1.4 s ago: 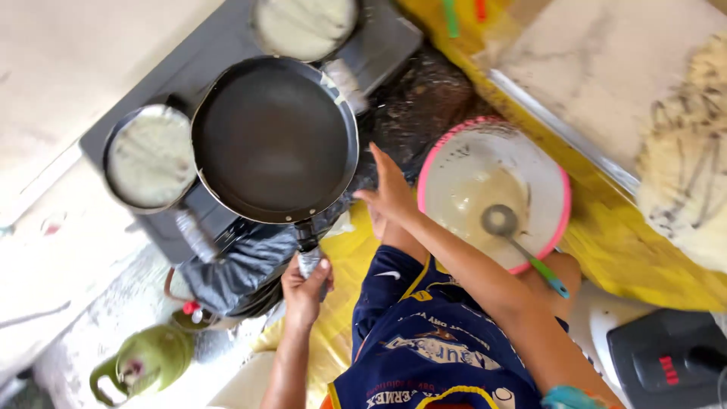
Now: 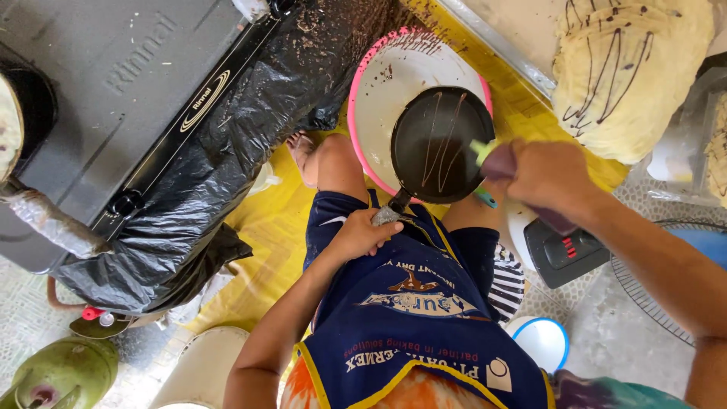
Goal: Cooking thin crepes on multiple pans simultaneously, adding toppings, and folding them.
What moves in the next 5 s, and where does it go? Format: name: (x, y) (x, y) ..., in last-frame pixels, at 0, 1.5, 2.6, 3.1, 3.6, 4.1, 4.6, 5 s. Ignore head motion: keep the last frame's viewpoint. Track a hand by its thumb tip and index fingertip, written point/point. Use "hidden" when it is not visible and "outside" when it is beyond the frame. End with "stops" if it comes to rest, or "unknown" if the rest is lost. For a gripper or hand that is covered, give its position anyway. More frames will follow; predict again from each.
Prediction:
small frying pan with wrapped handle: (442, 145) (377, 129) (423, 113) (403, 89) (420, 60) (448, 130) (459, 124) (463, 128)
squeeze bottle with green cap: (525, 182) (270, 66) stops
metal ladle with green handle: (482, 195) (471, 124) (506, 151) (516, 110) (508, 122) (503, 138) (520, 135) (503, 134)
left hand: (401, 225)/(387, 233) (355, 222)/(343, 234) (383, 161)/(367, 184) (360, 150)/(358, 174) (400, 163)/(400, 176) (414, 176)/(398, 194) (409, 194)/(400, 207) (413, 194)/(401, 207)
right hand: (488, 187)/(519, 162) (487, 159)/(490, 144) (543, 203)/(545, 180) (539, 177)/(554, 150) (541, 202)/(556, 173) (526, 196)/(536, 175) (541, 195)/(551, 175) (528, 193)/(538, 175)

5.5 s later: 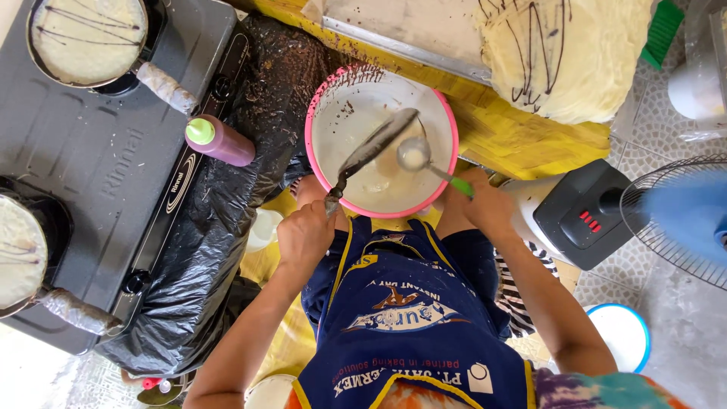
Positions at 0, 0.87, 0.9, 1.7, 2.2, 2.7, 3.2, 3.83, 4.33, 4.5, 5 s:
small frying pan with wrapped handle: (377, 143) (378, 145) (376, 145) (371, 140) (350, 130) (290, 132) outside outside (6, 250) (19, 253) (19, 253)
small frying pan with wrapped handle: (18, 252) (18, 252) (18, 252) (18, 252) (18, 252) (18, 252) (29, 235) (205, 88) (471, 86) (585, 54) (566, 42)
metal ladle with green handle: (436, 172) (419, 186) (419, 187) (429, 189) stops
left hand: (337, 212)/(318, 217) (338, 211)/(331, 214) (341, 210)/(331, 215) (353, 214)/(337, 221) (340, 221)/(330, 228) (296, 251)/(307, 255) outside (65, 294)/(93, 293) (43, 295)/(78, 289) (54, 293)/(83, 288) (70, 310)/(52, 315)
right hand: (462, 193)/(465, 179) (450, 209)/(456, 194) (449, 209)/(456, 194) (389, 220)/(387, 217) (384, 220)/(383, 217) (355, 227)/(360, 218) (79, 297)/(95, 313) (287, 198)/(263, 185) (505, 204)/(482, 185) (531, 179)/(532, 175) (567, 152)/(602, 116)

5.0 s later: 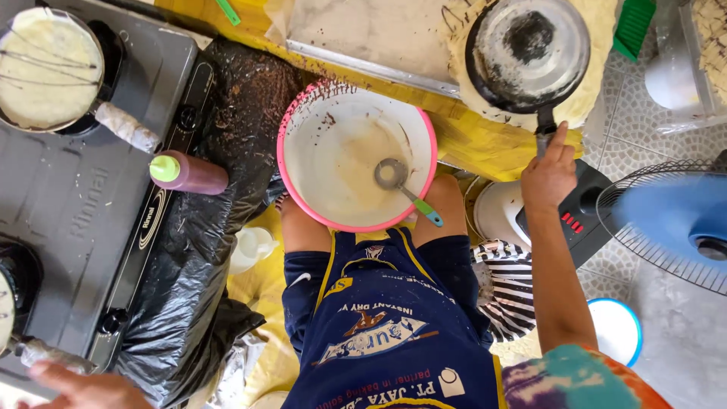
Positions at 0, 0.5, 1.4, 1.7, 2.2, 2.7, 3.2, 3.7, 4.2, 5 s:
small frying pan with wrapped handle: (528, 51) (218, 98) (244, 207) (353, 191) (340, 185) outside (109, 253) (260, 192) (273, 189) (322, 157)
squeeze bottle with green cap: (191, 174) (191, 174) (335, 188) (395, 171) (417, 192) (188, 191) (180, 195) (173, 199) stops
metal ladle with green handle: (409, 193) (409, 193) (409, 193) (409, 193) (409, 193) (409, 193) (389, 197) (407, 145) (405, 190) (382, 179)
left hand: (27, 375)/(9, 382) (334, 240)/(312, 208) (271, 296)/(276, 312) (344, 270)/(340, 286) (334, 267)/(333, 285) (171, 345)/(183, 344) (224, 336)/(226, 324) (284, 294)/(291, 305) (286, 284)/(290, 298) (308, 227)/(303, 246)
right hand: (538, 160)/(568, 125) (343, 212)/(328, 215) (300, 199)/(314, 156) (388, 197)/(394, 166) (391, 220)/(403, 189) (187, 217)/(175, 170) (377, 194)/(378, 179) (435, 166)/(436, 151) (432, 203)/(433, 192) (444, 213)/(434, 184)

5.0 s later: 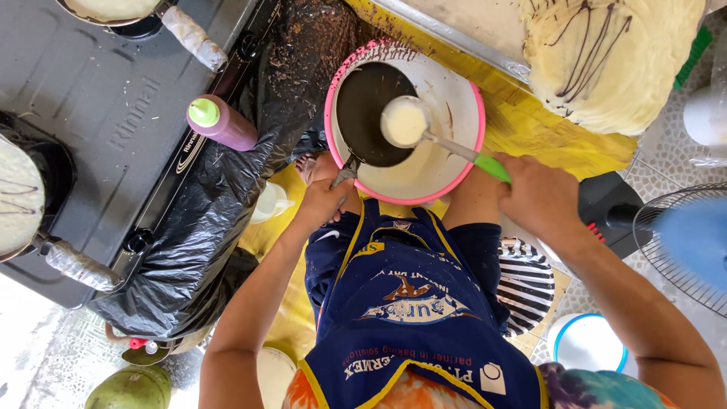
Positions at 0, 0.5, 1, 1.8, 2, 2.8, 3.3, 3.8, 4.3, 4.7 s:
small frying pan with wrapped handle: (376, 115) (345, 103) (340, 88) (394, 140) (397, 125) (418, 119) (431, 118) (419, 88) (340, 76) (325, 72)
metal ladle with green handle: (445, 143) (433, 99) (404, 121) (422, 136) (446, 115) (469, 87) (479, 91) (509, 86) (453, 152) (446, 149)
left hand: (351, 181)/(341, 201) (329, 174)/(333, 192) (357, 192)/(363, 203) (363, 189)/(353, 213) (359, 199)/(350, 216) (362, 199)/(355, 216) (357, 196)/(350, 213) (352, 196)/(346, 205) (341, 197)/(341, 199) (336, 198)/(338, 200)
right hand: (505, 187)/(498, 157) (486, 159)/(481, 123) (479, 183)/(463, 148) (461, 182)/(463, 157) (484, 181)/(489, 146) (513, 177)/(514, 135) (518, 186)/(527, 143) (546, 182)/(567, 152) (489, 193)/(490, 173) (470, 194)/(478, 177)

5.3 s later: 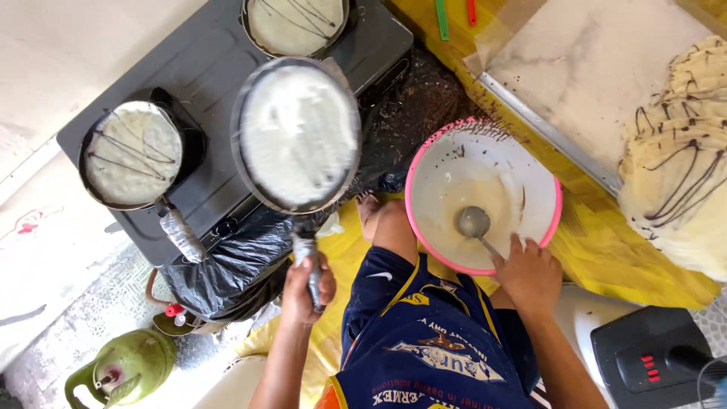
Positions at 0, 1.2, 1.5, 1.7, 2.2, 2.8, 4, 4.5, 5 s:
small frying pan with wrapped handle: (296, 135) (306, 2) (296, 54) stops
small frying pan with wrapped handle: (295, 20) (555, 115) outside outside outside (312, 100) (502, 235) (492, 219) (194, 179)
squeeze bottle with green cap: (330, 154) (330, 154) (330, 154) (330, 154) (330, 154) hidden (558, 232) (563, 278) (355, 159)
left hand: (307, 261)/(322, 266) (278, 78)/(299, 100) (258, 111)/(245, 129) unknown
right hand: (495, 260)/(517, 237) (570, 220)/(539, 207) (701, 197)/(685, 186) outside outside (420, 204)/(400, 216) (527, 263)/(549, 230) (534, 281)/(565, 257) (350, 175)/(370, 138)

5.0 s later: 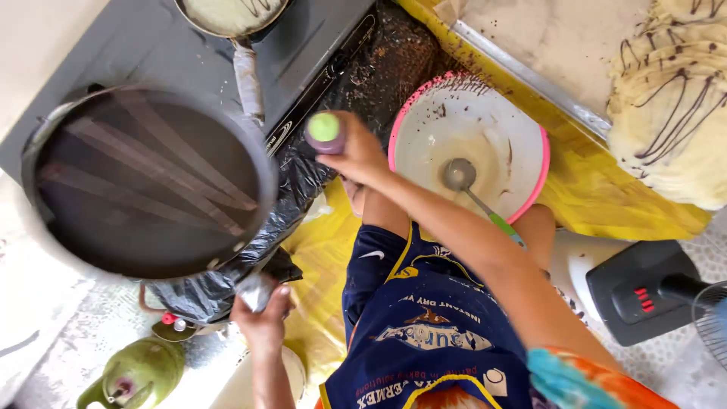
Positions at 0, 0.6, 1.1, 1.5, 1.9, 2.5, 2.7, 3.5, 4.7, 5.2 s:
small frying pan with wrapped handle: (149, 184) (396, 121) (418, 96) (409, 95) (430, 119) (462, 158) (463, 149) (461, 115) (516, 170) (510, 178)
squeeze bottle with green cap: (327, 136) (310, 130) stops
metal ladle with green handle: (480, 202) (489, 200) (537, 152) (526, 186) (529, 204) (557, 207) (554, 196) (571, 178) (600, 193) (586, 185)
left hand: (289, 285)/(280, 283) (406, 230)/(393, 210) (409, 182)/(392, 155) (406, 181)/(393, 153) (404, 211)/(390, 202) (424, 211)/(408, 227) (429, 201)/(418, 220) (445, 214)/(443, 220) (459, 238)/(449, 244) (453, 240)/(442, 249)
right hand: (323, 155)/(338, 111) (505, 227)/(509, 222) (546, 191)/(549, 172) (531, 227)/(536, 211) (553, 242)/(554, 223) (588, 257)/(589, 226) (578, 249)/(582, 217) (594, 245)/(601, 211) (602, 256)/(616, 230) (586, 243)/(599, 218)

